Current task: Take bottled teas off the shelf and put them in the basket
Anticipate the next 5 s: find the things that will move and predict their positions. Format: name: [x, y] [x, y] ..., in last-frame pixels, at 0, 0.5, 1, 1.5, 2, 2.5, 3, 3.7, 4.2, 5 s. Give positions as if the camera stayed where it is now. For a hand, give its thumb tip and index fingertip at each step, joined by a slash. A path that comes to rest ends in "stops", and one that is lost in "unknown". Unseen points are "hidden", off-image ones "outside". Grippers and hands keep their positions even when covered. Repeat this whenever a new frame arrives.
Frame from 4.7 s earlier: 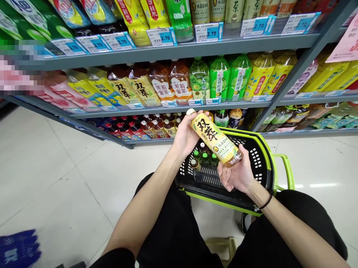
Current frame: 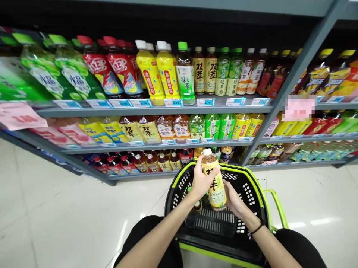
Shuangcui tea bottle with cream label: [214, 181] [224, 187] [222, 195] stops
left hand: [219, 167]/[210, 158] [225, 174]/[223, 164] [226, 184]/[217, 170] [226, 183]/[217, 171] [228, 183]/[217, 171] [227, 183]/[217, 170] stops
right hand: [219, 180]/[206, 190] [223, 185]/[211, 199] [219, 194]/[214, 223] [219, 195]/[214, 221] [218, 194]/[211, 223] [218, 195]/[212, 221] [219, 195]/[213, 217] [220, 197]/[212, 222] [220, 197]/[215, 222] [219, 198]/[217, 222]

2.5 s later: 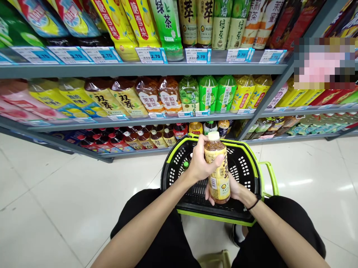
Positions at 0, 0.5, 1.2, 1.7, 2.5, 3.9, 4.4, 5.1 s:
Shuangcui tea bottle with cream label: [217, 168] [217, 168] [217, 168] [217, 168] [217, 168] [217, 168] [214, 152] [219, 153]
left hand: [224, 158]/[212, 145] [224, 157]/[212, 145] [224, 157]/[213, 144] [223, 157]/[213, 145] [223, 155]/[213, 144] [223, 155]/[212, 145] [204, 129]/[200, 132] [193, 126]/[209, 133]
right hand: [213, 170]/[207, 193] [214, 170]/[207, 190] [215, 171]/[206, 195] [215, 172]/[210, 194] [214, 172]/[211, 194] [213, 169]/[207, 194] [228, 151]/[206, 170] [233, 166]/[241, 152]

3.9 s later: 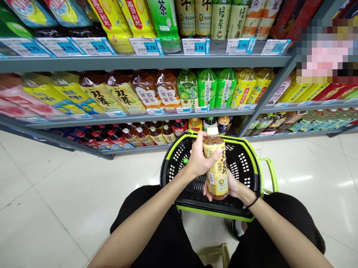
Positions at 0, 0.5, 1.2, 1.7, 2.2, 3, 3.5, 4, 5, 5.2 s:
Shuangcui tea bottle with cream label: [215, 165] [212, 148] [218, 149] [218, 152] [218, 179] [208, 178] hidden hidden [208, 183] [208, 183]
Shuangcui tea bottle with cream label: hidden hidden [224, 169] [227, 171] [229, 172] [235, 175] [226, 169] [219, 176] [218, 184] [218, 184]
left hand: [222, 151]/[211, 141] [203, 124]/[199, 128] [191, 121]/[208, 129] [212, 144]/[207, 134] [214, 185]/[216, 172] [205, 180]/[206, 172] [227, 174]/[228, 168] [213, 182]/[219, 174] [216, 132]/[216, 126] [184, 78]/[186, 76]
right hand: [213, 166]/[206, 190] [228, 148]/[204, 166] [233, 163]/[240, 149] [231, 158]/[219, 163] [231, 173]/[233, 170] [241, 180]/[235, 178] unknown

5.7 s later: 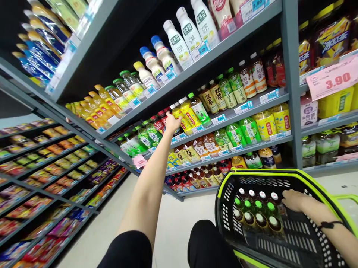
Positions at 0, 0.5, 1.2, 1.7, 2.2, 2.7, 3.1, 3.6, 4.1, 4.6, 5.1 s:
yellow pear drink bottle with white cap: [181, 119] [168, 120] [243, 181] [253, 204] [260, 205] [260, 203] [263, 208] [265, 216] [256, 195] [262, 195] [269, 196]
left hand: [181, 118]/[171, 113] [176, 121]/[165, 121] [247, 174]/[245, 170] [240, 178]/[244, 167] [244, 179]/[241, 170] [247, 177]/[240, 169] [247, 182]/[247, 169] [247, 186]/[247, 171] [241, 170]/[236, 163] [244, 173]/[241, 166] [243, 179]/[246, 168]
right hand: [287, 202]/[286, 207] [285, 201]/[282, 204] [255, 186]/[245, 193] [256, 203]/[248, 233] [255, 195]/[243, 203] [256, 197]/[246, 206] [260, 202]/[244, 213] [257, 205]/[245, 225] [265, 193]/[240, 197] [265, 194]/[242, 200] [262, 193]/[246, 200]

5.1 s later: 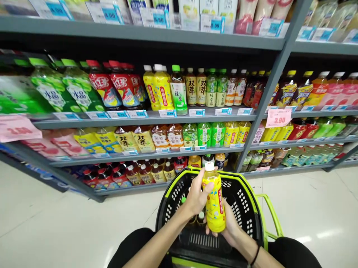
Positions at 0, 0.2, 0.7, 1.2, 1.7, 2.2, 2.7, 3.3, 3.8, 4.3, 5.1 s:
yellow pear drink bottle with white cap: [214, 198] [215, 200] [215, 207] [213, 209] [215, 213] [213, 210] [208, 188] [208, 189] [206, 185] [206, 226] [188, 236]
left hand: [214, 183]/[216, 172] [217, 187]/[216, 171] [221, 193]/[213, 173] [214, 194]/[217, 180] [215, 204]/[220, 189] [213, 193]/[217, 183] [193, 162]/[195, 163] [189, 163]/[196, 166] [194, 166]/[200, 162] [204, 227]/[204, 214] [201, 234]/[196, 233]
right hand: [218, 197]/[201, 204] [217, 197]/[200, 209] [216, 202]/[200, 228] [215, 200]/[201, 232] [213, 202]/[198, 227] [215, 200]/[199, 231] [222, 190]/[205, 205] [223, 203]/[224, 192] [213, 205]/[211, 199] [222, 242]/[220, 228] [226, 229]/[226, 224]

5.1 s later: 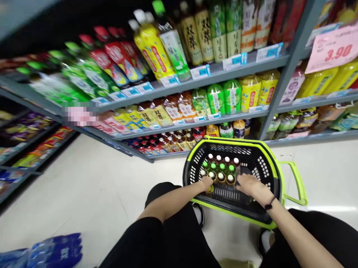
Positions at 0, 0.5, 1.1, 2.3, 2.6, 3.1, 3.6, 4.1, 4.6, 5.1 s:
yellow pear drink bottle with white cap: [155, 48] [155, 48] [156, 49] [213, 147] [214, 152] [208, 149] [213, 155] [207, 153] [211, 148] [220, 148]
right hand: [238, 186]/[239, 182] [234, 185]/[234, 182] [230, 184]/[231, 181] [221, 150]/[219, 154] [221, 153]/[212, 160] [217, 153]/[211, 157] [220, 157]/[209, 173] [218, 155]/[210, 162] [221, 157]/[228, 146] [230, 158]/[239, 153]

